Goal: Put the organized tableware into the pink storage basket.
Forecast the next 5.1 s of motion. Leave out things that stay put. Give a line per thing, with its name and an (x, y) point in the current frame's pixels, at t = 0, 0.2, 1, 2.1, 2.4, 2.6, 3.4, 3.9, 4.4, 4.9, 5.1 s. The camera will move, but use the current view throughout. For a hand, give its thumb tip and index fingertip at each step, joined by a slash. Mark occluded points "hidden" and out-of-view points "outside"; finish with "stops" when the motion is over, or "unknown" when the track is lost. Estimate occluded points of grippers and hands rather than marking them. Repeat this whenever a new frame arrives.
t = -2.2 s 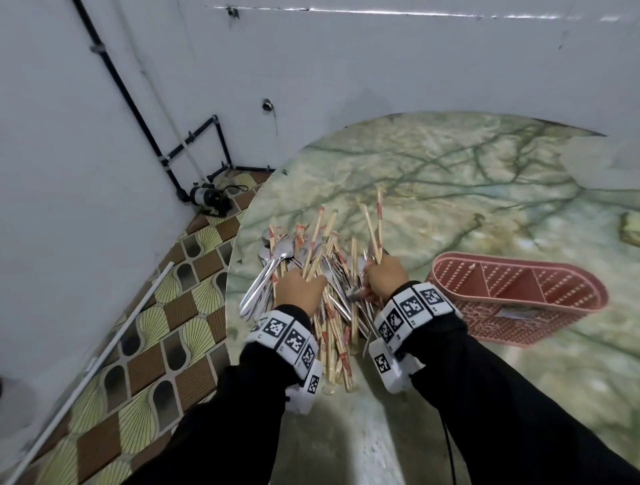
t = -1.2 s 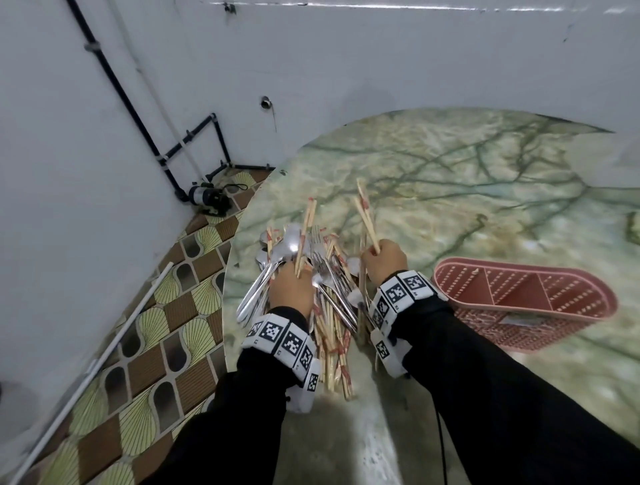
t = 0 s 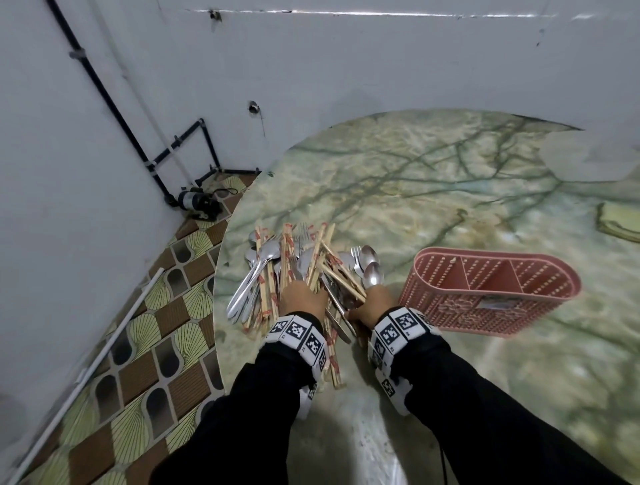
bunch of chopsticks with spoon and fork: (352, 288) (354, 287) (382, 258) (372, 283) (372, 282) (378, 280) (512, 201) (527, 197) (484, 235) (464, 255) (471, 259)
bunch of wrapped chopsticks and cutlery: (311, 278) (308, 279) (296, 258) (345, 278) (339, 277) (334, 273) (368, 211) (399, 195) (406, 203) (399, 200) (402, 197)
left hand: (322, 288)/(313, 302) (314, 287)/(311, 301) (306, 260)/(306, 255) (360, 290)/(348, 298) (347, 281)/(342, 291) (339, 284)/(346, 286) (384, 211)/(392, 209) (412, 195)/(417, 191) (419, 205)/(425, 203) (413, 200)/(419, 201) (418, 199)/(424, 198)
right hand: (347, 317)/(357, 306) (349, 311)/(357, 308) (362, 257)/(362, 267) (364, 299)/(372, 304) (353, 288)/(360, 300) (362, 286)/(359, 295) (482, 181)/(477, 187) (494, 183)/(492, 205) (444, 242)/(453, 224) (459, 258)/(462, 216) (486, 276)/(466, 200)

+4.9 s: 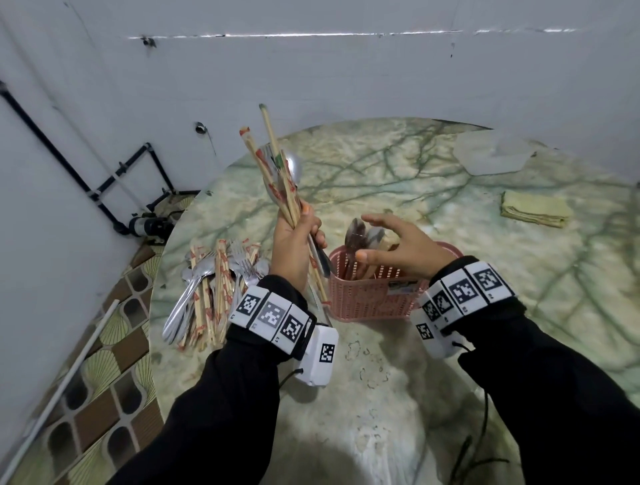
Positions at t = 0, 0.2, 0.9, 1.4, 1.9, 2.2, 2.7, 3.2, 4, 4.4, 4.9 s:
bunch of chopsticks with spoon and fork: (362, 250) (358, 253) (368, 252) (370, 250) (370, 250) (375, 248) (378, 254) (374, 245) (374, 251) stops
bunch of wrapped chopsticks and cutlery: (294, 208) (294, 205) (290, 191) (315, 208) (324, 237) (332, 249) (342, 243) (344, 248) (349, 250) stops
left hand: (308, 207)/(310, 207) (310, 205)/(312, 204) (306, 187)/(305, 184) (329, 203)/(334, 206) (351, 233)/(331, 234) (365, 264)/(330, 241) (368, 266)/(345, 225) (370, 270)/(343, 224) (232, 256)/(229, 249) (261, 302)/(265, 309) (270, 300)/(264, 303)
right hand: (355, 253)/(360, 216) (357, 266)/(358, 202) (359, 242)/(369, 220) (377, 261)/(381, 218) (378, 274)/(381, 219) (380, 282)/(388, 217) (370, 254)/(380, 245) (369, 264)/(375, 216) (286, 239)/(282, 208) (292, 292)/(293, 299) (296, 286)/(306, 256)

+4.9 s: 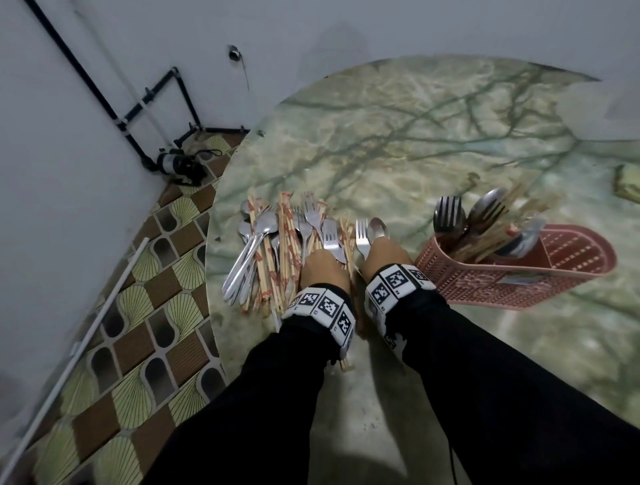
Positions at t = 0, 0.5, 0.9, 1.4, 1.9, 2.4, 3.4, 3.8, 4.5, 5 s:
bunch of forks, spoon and chopsticks: hidden (377, 237) (369, 215) (333, 230) (330, 241) (377, 217) (316, 239) (314, 242) (317, 242) (331, 227)
bunch of spoons, forks and chopsticks: hidden (310, 237) (271, 228) (286, 248) (289, 251) (290, 222) (241, 238) (253, 243) (254, 241) (255, 237)
left hand: (339, 269)/(333, 272) (316, 238)/(318, 248) (284, 225)/(286, 234) (307, 259)/(302, 263) (308, 259)/(297, 272) (303, 232)/(301, 236) (248, 244)/(249, 243) (253, 253)/(254, 262) (261, 255)/(263, 271) (270, 239)/(270, 249)
right hand: (371, 256)/(383, 223) (373, 240)/(373, 242) (355, 215)/(357, 208) (327, 248)/(331, 251) (325, 254)/(334, 257) (366, 225)/(363, 230) (309, 251)/(309, 252) (313, 253)/(318, 255) (304, 256)/(316, 264) (329, 239)/(329, 241)

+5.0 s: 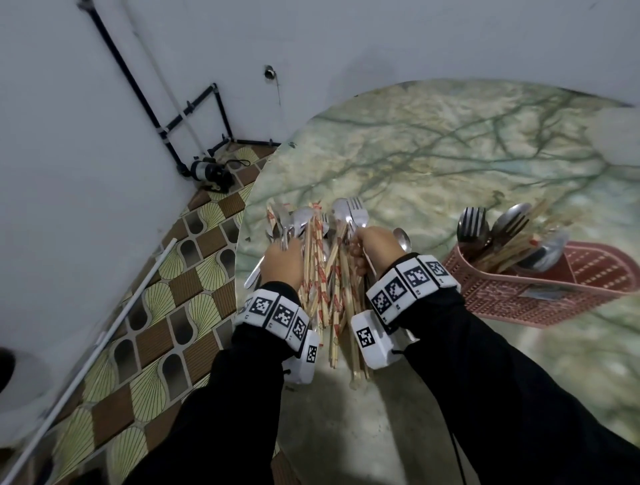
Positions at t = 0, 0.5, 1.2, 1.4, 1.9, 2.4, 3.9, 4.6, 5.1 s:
bunch of forks, spoon and chopsticks: (357, 232) (344, 241) (361, 233) (375, 231) (461, 232) outside (557, 222) (525, 235) (548, 237)
bunch of spoons, forks and chopsticks: (284, 238) (303, 245) (311, 233) (316, 226) (395, 218) (470, 203) (451, 218) (454, 219) (625, 236)
wrapped chopstick pair with red tip: hidden hidden hidden hidden hidden hidden hidden (533, 203) (562, 206)
left hand: (298, 240)/(296, 251) (330, 260)/(318, 271) (319, 243)/(323, 244) (321, 241)/(327, 232) (405, 216)/(409, 235) (491, 224)/(508, 213) (467, 231)/(481, 233) (472, 233)/(484, 229) (596, 288)/(594, 237)
right hand: (354, 244)/(354, 245) (327, 250)/(340, 257) (349, 241)/(340, 240) (360, 230)/(353, 227) (456, 237)/(447, 229) (632, 217)/outside (534, 223)/(544, 211) (529, 235)/(545, 179) (581, 287)/(548, 232)

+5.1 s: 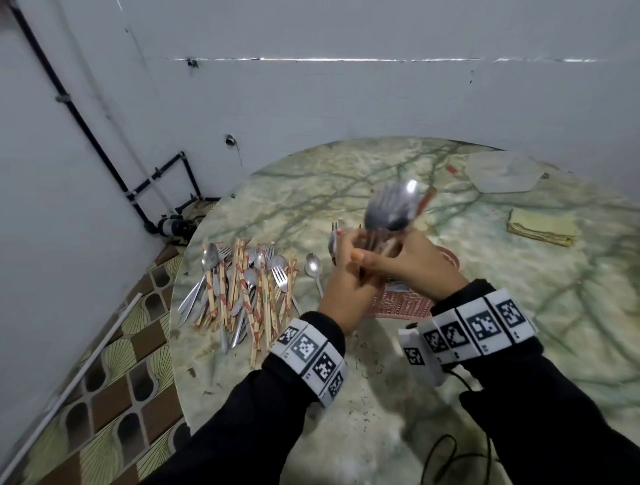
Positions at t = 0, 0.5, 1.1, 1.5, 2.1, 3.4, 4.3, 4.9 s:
bunch of spoons, forks and chopsticks: (385, 228) (465, 227) (438, 218) (435, 221) (426, 214) (374, 235) (368, 241) (368, 241)
wrapped chopstick pair with red print: hidden hidden hidden hidden hidden (381, 212) (379, 236) (392, 219)
left hand: (386, 266)/(375, 232) (366, 270)/(335, 248) (367, 281)/(340, 237) (366, 284)/(336, 234) (364, 285)/(337, 238) (364, 284)/(339, 240) (362, 284)/(342, 242) (356, 286)/(336, 240)
right hand: (349, 259)/(350, 232) (430, 209)/(426, 241) (412, 202)/(407, 223) (400, 221)/(401, 228) (390, 218)/(393, 223) (363, 229)/(364, 240) (375, 244)/(387, 244) (378, 231)/(384, 223)

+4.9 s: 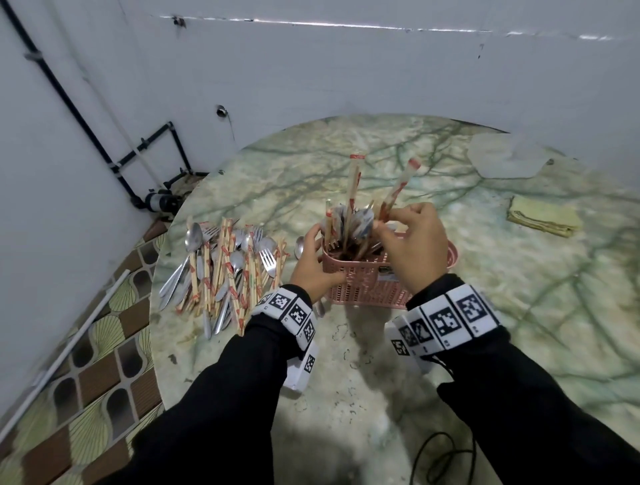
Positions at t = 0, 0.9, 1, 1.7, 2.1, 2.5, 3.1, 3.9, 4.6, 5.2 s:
wrapped chopstick pair with red print: (389, 204) (392, 227) (399, 227) (365, 236) (379, 233) (374, 246) (374, 246) hidden hidden hidden
wrapped chopstick pair with red tip: (353, 194) (353, 194) (353, 194) (353, 194) (353, 194) (351, 193) (463, 105) (380, 208) (353, 224) (355, 228)
left hand: (347, 275)/(328, 225) (316, 240)/(373, 255) (314, 242)/(364, 261) (337, 256)/(322, 237) (346, 260)/(329, 235) (344, 268)/(328, 235) (302, 247)/(311, 240) (322, 252)/(312, 230) (336, 230)/(336, 219) (342, 229)/(334, 231)
right hand: (373, 217)/(381, 209) (371, 247)/(373, 242) (384, 239)/(385, 233) (348, 259)/(361, 245) (351, 265)/(366, 249) (343, 205)/(351, 197) (460, 97)/(461, 104) (368, 210)/(374, 208) (347, 251)/(361, 245) (347, 257)/(390, 200)

